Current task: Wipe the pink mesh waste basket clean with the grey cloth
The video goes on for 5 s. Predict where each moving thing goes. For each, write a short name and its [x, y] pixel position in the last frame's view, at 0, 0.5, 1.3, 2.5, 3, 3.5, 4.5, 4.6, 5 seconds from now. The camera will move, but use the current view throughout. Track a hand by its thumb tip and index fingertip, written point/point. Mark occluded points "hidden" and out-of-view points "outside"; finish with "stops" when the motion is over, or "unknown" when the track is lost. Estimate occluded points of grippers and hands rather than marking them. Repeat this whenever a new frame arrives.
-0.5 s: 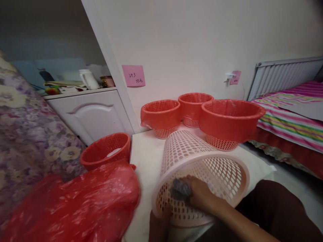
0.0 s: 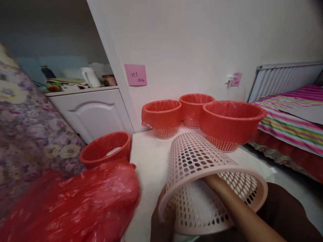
pink mesh waste basket: [200, 178] [203, 181] [204, 175] [199, 177] [203, 178] [208, 177] [203, 176] [202, 178] [199, 177]
grey cloth: [190, 190] [197, 190] [198, 164] [192, 177] [197, 183] hidden hidden hidden [208, 220]

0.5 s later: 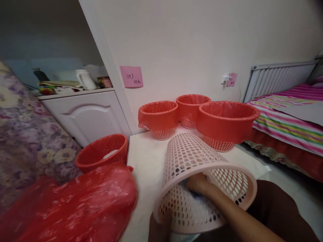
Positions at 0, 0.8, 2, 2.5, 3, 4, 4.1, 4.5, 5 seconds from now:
pink mesh waste basket: [200, 182] [201, 176] [197, 178] [200, 179] [205, 178] [200, 177] [199, 179] [196, 178] [194, 178]
grey cloth: [195, 191] [195, 165] [189, 178] [194, 184] hidden hidden hidden [205, 221] hidden
left hand: [171, 204]/[169, 197] [177, 201]/[165, 188] [173, 202]/[164, 189] [170, 201]/[166, 192] [180, 204]/[173, 191] [176, 207]/[168, 190] [177, 205]/[168, 190] [166, 202]/[162, 194] [169, 203]/[163, 192]
right hand: [188, 183]/[180, 171] [182, 159]/[180, 154] [184, 173]/[181, 164] [198, 185]/[187, 173] unknown

